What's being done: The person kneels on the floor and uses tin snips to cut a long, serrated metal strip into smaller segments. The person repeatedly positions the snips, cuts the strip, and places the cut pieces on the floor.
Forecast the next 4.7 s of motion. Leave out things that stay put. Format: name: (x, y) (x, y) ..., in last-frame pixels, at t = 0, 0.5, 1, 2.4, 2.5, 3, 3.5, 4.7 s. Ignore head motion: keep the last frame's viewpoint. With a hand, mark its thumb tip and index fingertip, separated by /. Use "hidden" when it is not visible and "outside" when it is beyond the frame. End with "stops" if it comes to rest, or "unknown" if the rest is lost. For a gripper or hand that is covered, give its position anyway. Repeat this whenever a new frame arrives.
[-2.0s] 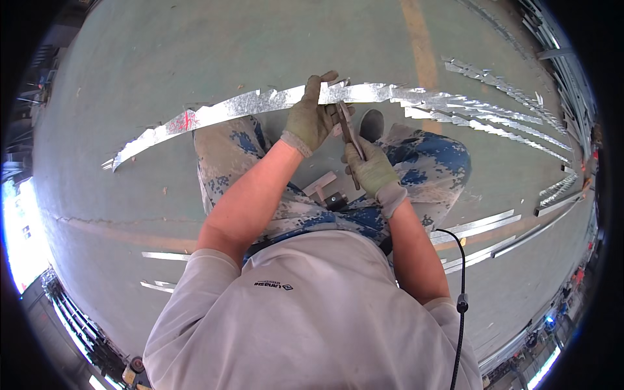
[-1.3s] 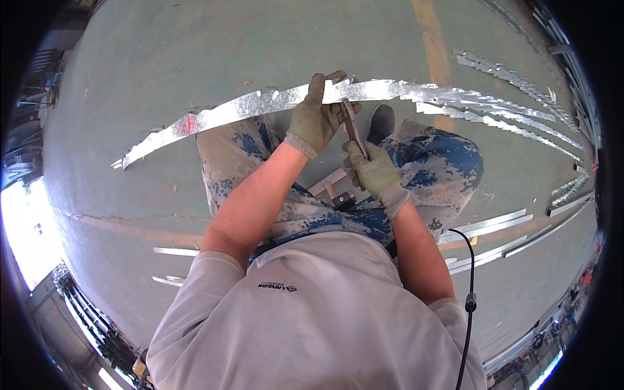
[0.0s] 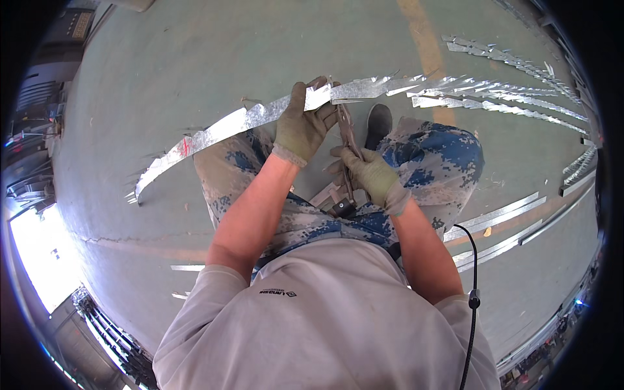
long serrated metal strip with red marking: (293, 102) (289, 104) (299, 103) (338, 87) (363, 83) (359, 91) (348, 94) (337, 98)
metal snips: (348, 141) (351, 140) (358, 132) (388, 118) (394, 114) (374, 144) (347, 140) (345, 140)
left hand: (297, 83)/(325, 82) (300, 83)/(324, 81) (316, 85)/(332, 84) (271, 94)/(272, 78) (285, 92)/(288, 77) (291, 85)/(305, 78) (295, 87)/(323, 84) (292, 93)/(322, 88)
right hand: (343, 151)/(333, 158) (343, 150)/(337, 155) (350, 148)/(355, 145) (384, 140)/(393, 131) (388, 137)/(398, 128) (366, 152)/(365, 156) (342, 154)/(340, 152) (347, 150)/(332, 162)

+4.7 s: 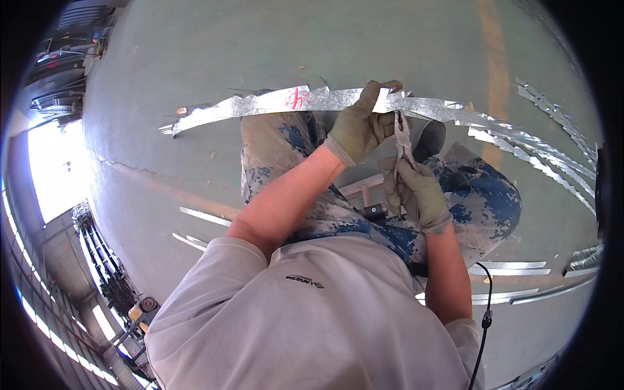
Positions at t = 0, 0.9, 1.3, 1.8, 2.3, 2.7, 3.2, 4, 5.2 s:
long serrated metal strip with red marking: (409, 104) (414, 102) (419, 104) (418, 103) (417, 103) (407, 92) (409, 97) (424, 106) (429, 108)
metal snips: (404, 149) (406, 151) (407, 149) (407, 152) (411, 138) (422, 129) (427, 135) (420, 131) (424, 138)
left hand: (366, 83)/(397, 88) (374, 79)/(401, 85) (376, 79)/(402, 85) (377, 80)/(399, 84) (385, 84)/(401, 86) (392, 80)/(405, 81) (397, 86)/(405, 79) (298, 77)/(310, 66) (307, 76)/(324, 67)
right hand: (403, 160)/(384, 165) (401, 161)/(392, 158) (400, 156)/(394, 157) (396, 156)/(387, 157) (396, 155)/(399, 153) (421, 158)/(434, 152) (421, 157)/(435, 150) (414, 150)/(429, 144) (423, 164)/(435, 149)

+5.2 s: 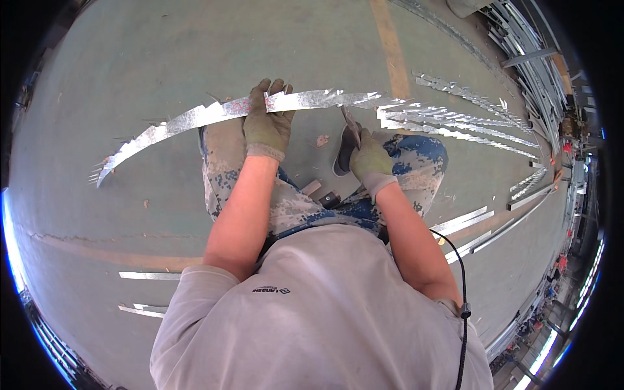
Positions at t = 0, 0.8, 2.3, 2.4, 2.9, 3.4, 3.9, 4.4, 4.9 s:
long serrated metal strip with red marking: (356, 98) (361, 96) (384, 94) (376, 97) (360, 95) (356, 95) (353, 95) (349, 94) (342, 94)
metal snips: (352, 129) (354, 123) (349, 145) (344, 147) (330, 143) (315, 136) stops
left hand: (255, 89)/(267, 82) (245, 90)/(252, 81) (279, 74)/(287, 69) (274, 81)/(283, 75) (267, 79)/(290, 77) (270, 81)/(294, 77) (270, 82)/(294, 78) (270, 82)/(294, 78) (269, 82)/(289, 79)
right hand: (357, 148)/(362, 135) (347, 137)/(341, 131) (339, 149)/(333, 146) (337, 156)/(329, 152) (326, 154)/(317, 152) (311, 151)/(307, 146) (308, 148)/(304, 144) (304, 144)/(300, 159) (313, 144)/(297, 156)

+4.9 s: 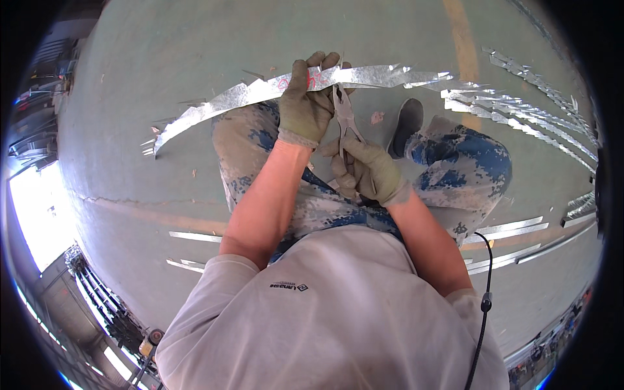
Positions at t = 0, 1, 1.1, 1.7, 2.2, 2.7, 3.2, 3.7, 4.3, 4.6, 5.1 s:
long serrated metal strip with red marking: (388, 76) (396, 77) (396, 77) (392, 77) (389, 73) (402, 75) (404, 79) (404, 76) (394, 74) (390, 75) (384, 73)
metal snips: (347, 127) (355, 122) (355, 122) (363, 114) (374, 97) (375, 105) (375, 107) (367, 113) (367, 109) (377, 109) (374, 105)
left hand: (294, 64)/(321, 56) (297, 61)/(324, 54) (298, 60)/(325, 53) (306, 60)/(328, 55) (322, 53)/(336, 48) (319, 50)/(337, 46) (316, 53)/(334, 48) (310, 55)/(332, 50) (313, 54)/(333, 51) (322, 52)/(340, 49) (320, 52)/(337, 49)
right hand: (348, 139)/(328, 152) (347, 133)/(341, 140) (346, 134)/(342, 142) (353, 139)/(354, 141) (370, 141)/(390, 129) (372, 135)/(391, 126) (369, 133)/(388, 126) (346, 142)/(366, 129) (360, 135)/(381, 127) (364, 134)/(379, 127) (363, 132)/(384, 126)

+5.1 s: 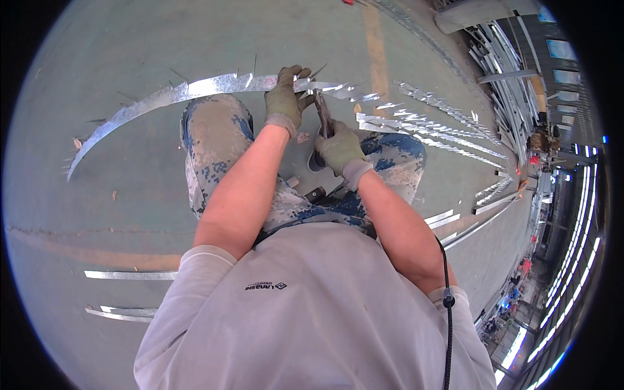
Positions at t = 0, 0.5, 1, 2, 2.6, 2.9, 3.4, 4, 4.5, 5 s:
long serrated metal strip with red marking: (336, 91) (339, 90) (340, 89) (350, 93) (336, 89) (320, 86) (356, 80) (385, 93) (361, 91) (383, 99)
metal snips: (324, 116) (325, 125) (321, 128) (327, 146) (313, 130) (298, 132) (337, 126) (377, 127) (372, 128) (372, 127)
left hand: (291, 68)/(300, 69) (332, 98)/(333, 103) (328, 101)/(331, 107) (308, 88)/(301, 77) (242, 63)/(248, 57) (227, 63)/(231, 54) (281, 53)/(283, 44) (323, 70)/(328, 61) (210, 64)/(220, 54) (236, 52)/(259, 45)
right hand: (315, 136)/(328, 134) (312, 139)/(316, 125) (332, 135)/(317, 142) (321, 131)/(311, 142) (307, 137)/(296, 151) (292, 143)/(282, 160) (331, 131)/(321, 144) (373, 133)/(362, 142) (371, 134)/(357, 142) (374, 132)/(356, 133)

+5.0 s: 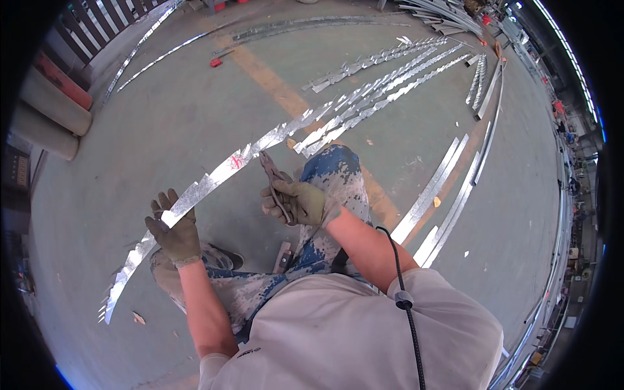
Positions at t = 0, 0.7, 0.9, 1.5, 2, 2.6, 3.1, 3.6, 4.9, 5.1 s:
long serrated metal strip with red marking: (273, 138) (262, 148) (252, 153) (251, 161) (251, 161) (247, 164) (248, 163) (251, 158) (249, 161) (246, 163)
metal snips: (274, 178) (256, 220) (246, 221) (248, 211) (247, 208) (242, 208) (238, 212) (247, 211) (241, 206) (246, 201)
left hand: (146, 220)/(153, 203) (159, 211)/(166, 195) (159, 215)/(166, 199) (164, 217)/(170, 201) (162, 218)/(169, 204) (160, 220)/(169, 212) (159, 220)/(168, 216) (158, 218)/(168, 214) (162, 216)/(172, 212) (165, 216)/(175, 209)
right hand: (278, 182)/(267, 195) (261, 232)/(259, 237) (252, 233)/(253, 238) (253, 221)/(255, 226) (249, 220)/(254, 225) (245, 220)/(253, 233) (244, 218)/(240, 239) (247, 219)/(245, 231) (243, 226)/(244, 229) (249, 222)/(253, 222)

